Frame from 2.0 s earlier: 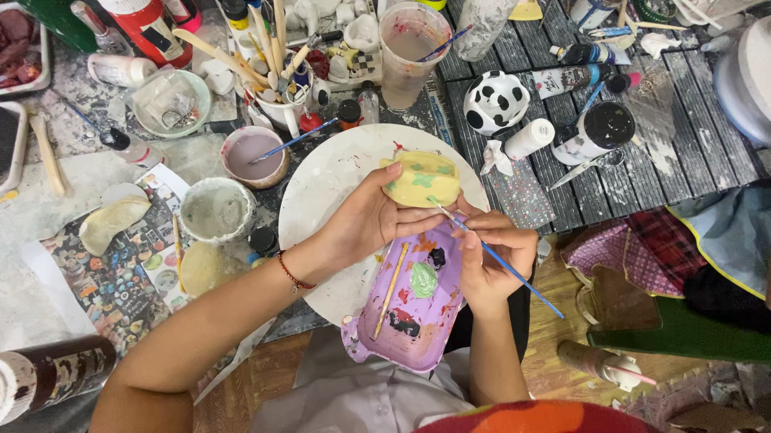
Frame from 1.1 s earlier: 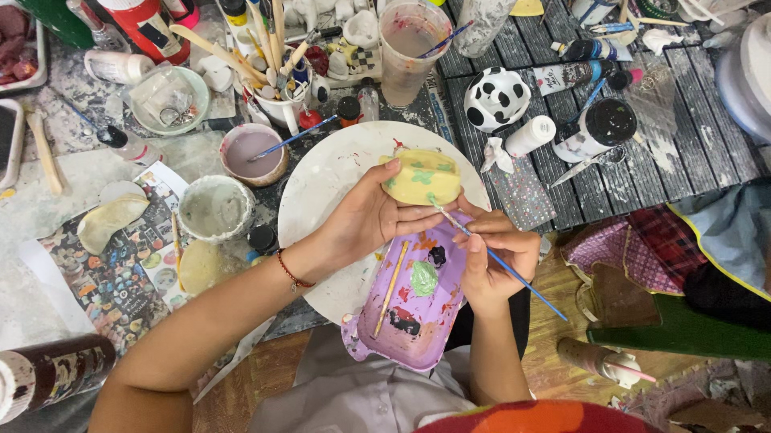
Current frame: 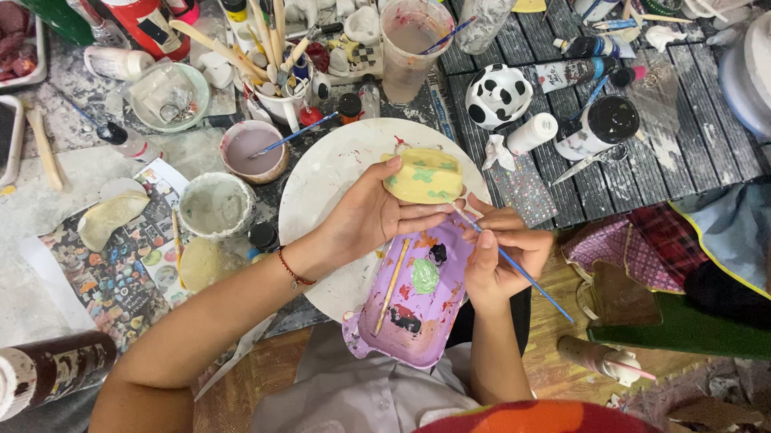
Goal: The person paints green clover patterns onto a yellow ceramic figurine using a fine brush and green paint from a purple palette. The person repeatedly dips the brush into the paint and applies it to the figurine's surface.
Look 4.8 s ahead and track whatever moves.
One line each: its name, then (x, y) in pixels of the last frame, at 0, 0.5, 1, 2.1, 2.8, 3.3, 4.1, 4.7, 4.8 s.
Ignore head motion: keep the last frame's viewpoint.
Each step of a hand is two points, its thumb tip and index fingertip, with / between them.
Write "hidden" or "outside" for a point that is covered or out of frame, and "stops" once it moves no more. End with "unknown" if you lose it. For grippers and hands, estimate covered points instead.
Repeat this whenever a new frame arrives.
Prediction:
fine blue paintbrush: (510, 260) (504, 261) (495, 264) (500, 264) (501, 262) (502, 262) (535, 279) (513, 315) (511, 313)
left hand: (395, 156)/(443, 168) (395, 156)/(443, 168) (397, 158)/(441, 168) (397, 158)/(443, 168) (396, 156)/(444, 167) (394, 156)/(442, 164) (394, 160)/(442, 163) (406, 177)/(438, 169) (406, 178)/(438, 170)
right hand: (485, 233)/(506, 235) (476, 233)/(497, 235) (466, 236)/(486, 238) (471, 236)/(493, 238) (475, 235)/(498, 236) (478, 233)/(499, 235) (519, 264)/(537, 263) (468, 287)/(481, 288) (469, 282)/(481, 287)

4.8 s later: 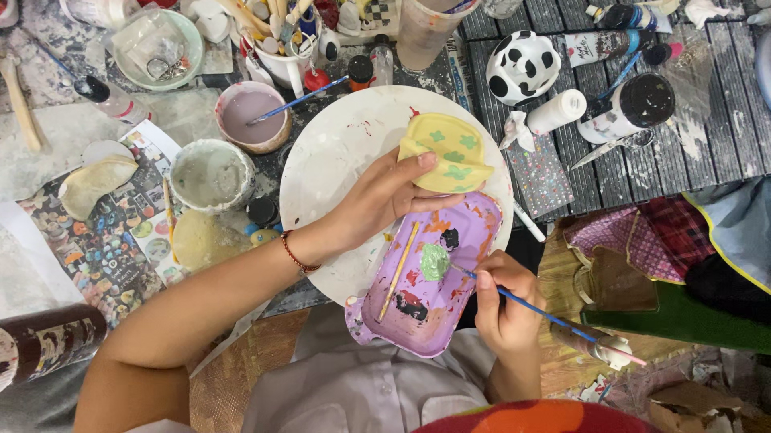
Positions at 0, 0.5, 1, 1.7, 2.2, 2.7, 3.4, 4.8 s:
fine blue paintbrush: (523, 303) (517, 294) (513, 284) (531, 257) (517, 252) (521, 253) (521, 255) (567, 188)
left hand: (426, 158)/(458, 149) (425, 153)/(458, 151) (422, 148)/(463, 150) (409, 131)/(459, 141) (411, 133)/(460, 143) (412, 134)/(460, 142) (412, 132)/(461, 144) (416, 136)/(458, 144)
right hand: (481, 270)/(493, 275) (475, 268)/(481, 274) (468, 263)/(478, 270) (499, 234)/(526, 232) (485, 226)/(509, 226) (488, 224)/(511, 227) (486, 225)/(509, 226) (524, 190)/(523, 180)

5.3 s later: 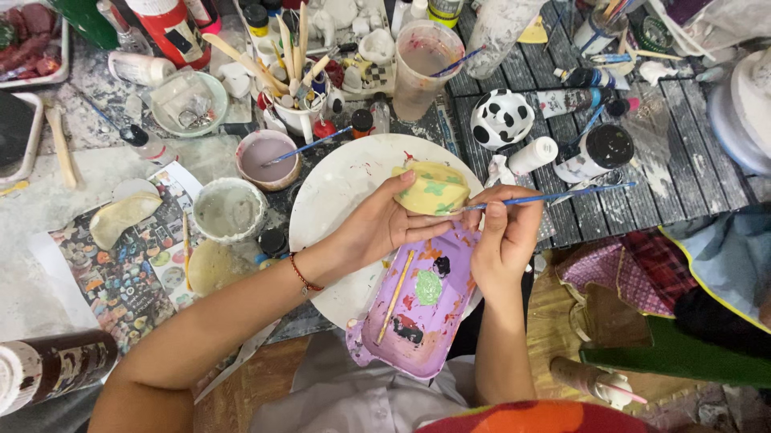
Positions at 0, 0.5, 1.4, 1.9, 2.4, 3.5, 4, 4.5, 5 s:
fine blue paintbrush: (537, 198) (542, 197) (519, 256) (500, 263) (497, 262) (499, 268) (511, 264) stops
right hand: (494, 203)/(494, 198) (500, 203)/(500, 198) (495, 234)/(511, 238) (476, 238)/(495, 241) (472, 235)/(492, 239) (478, 239)/(492, 244) (487, 242)/(504, 243) (479, 234)/(497, 237) (485, 239)/(502, 242)

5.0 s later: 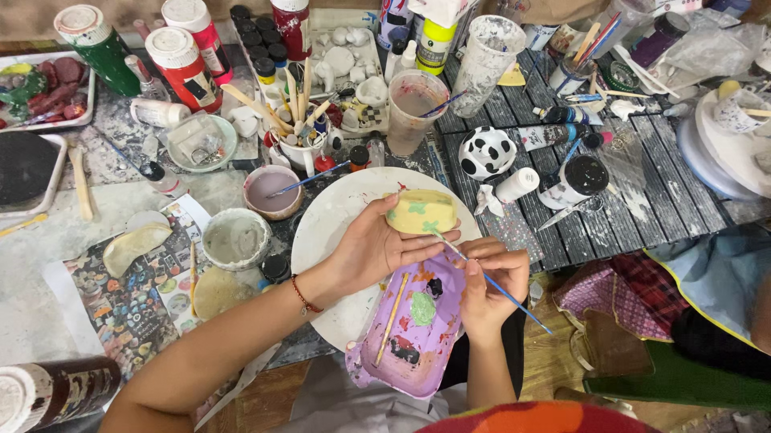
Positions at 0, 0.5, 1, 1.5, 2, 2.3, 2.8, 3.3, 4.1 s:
fine blue paintbrush: (492, 281) (492, 281) (516, 272) (496, 325) (484, 319) (487, 321) (511, 282) (494, 276) (493, 278)
left hand: (394, 192)/(441, 204) (394, 192)/(439, 201) (398, 201)/(435, 202) (402, 214)/(424, 204) (402, 214)/(425, 206) (398, 209)/(431, 205) (390, 195)/(436, 204) stops
right hand: (470, 259)/(487, 262) (469, 260)/(488, 260) (492, 266)/(501, 263) (453, 307)/(459, 301) (452, 305)/(456, 301) (453, 310)/(458, 309) (484, 273)/(500, 269) (463, 258)/(481, 256) (462, 259)/(481, 259)

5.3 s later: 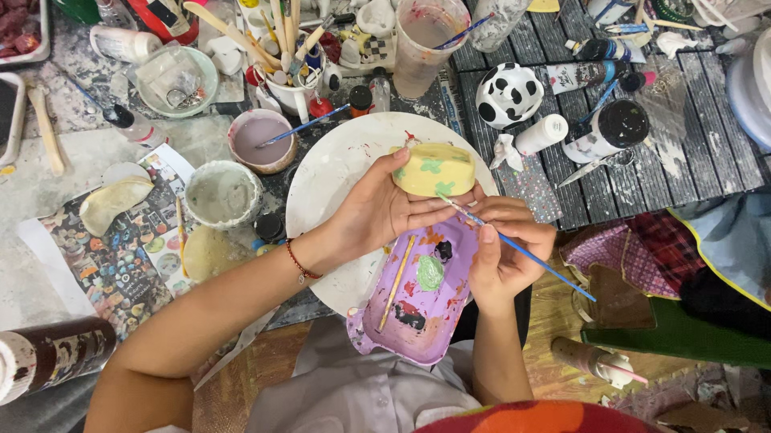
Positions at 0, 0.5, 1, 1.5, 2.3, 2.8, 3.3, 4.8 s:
fine blue paintbrush: (516, 247) (525, 241) (528, 241) (527, 242) (532, 242) (561, 249) (556, 267) (504, 293)
left hand: (404, 148)/(455, 160) (403, 149)/(454, 163) (403, 149)/(454, 162) (404, 149)/(454, 162) (403, 147)/(455, 161) (414, 166)/(450, 160) (406, 168)/(441, 160) (420, 183)/(437, 161)
right hand: (483, 226)/(504, 225) (497, 222)/(515, 221) (501, 222)/(518, 222) (499, 219)/(517, 221) (511, 224)/(524, 222) (550, 237)/(556, 234) (538, 256)/(545, 255) (465, 276)/(473, 276)

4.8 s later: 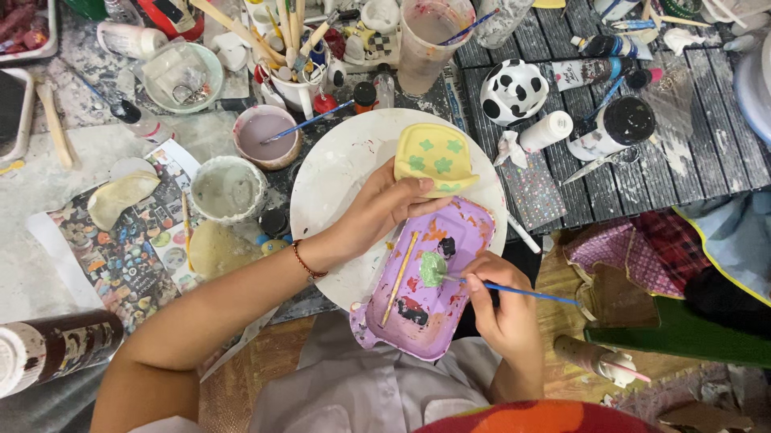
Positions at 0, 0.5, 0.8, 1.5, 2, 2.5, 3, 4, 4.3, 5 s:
fine blue paintbrush: (507, 290) (496, 293) (496, 289) (510, 288) (492, 272) (509, 274) (549, 252) (546, 232) (542, 232) (570, 230)
left hand: (422, 181)/(439, 159) (420, 180)/(437, 162) (421, 177)/(439, 161) (415, 170)/(444, 161) (414, 167)/(444, 159) (412, 161)/(446, 155) (410, 152)/(452, 152) (412, 152)/(455, 151) (414, 148)/(458, 152) (438, 217)/(433, 156)
right hand: (468, 274)/(475, 274) (456, 277)/(462, 278) (459, 275)/(467, 273) (467, 269)/(474, 274) (454, 264)/(464, 266) (470, 259)/(478, 266) (517, 240)/(524, 231) (527, 218)/(539, 217) (517, 216)/(533, 214) (565, 216)/(566, 218)

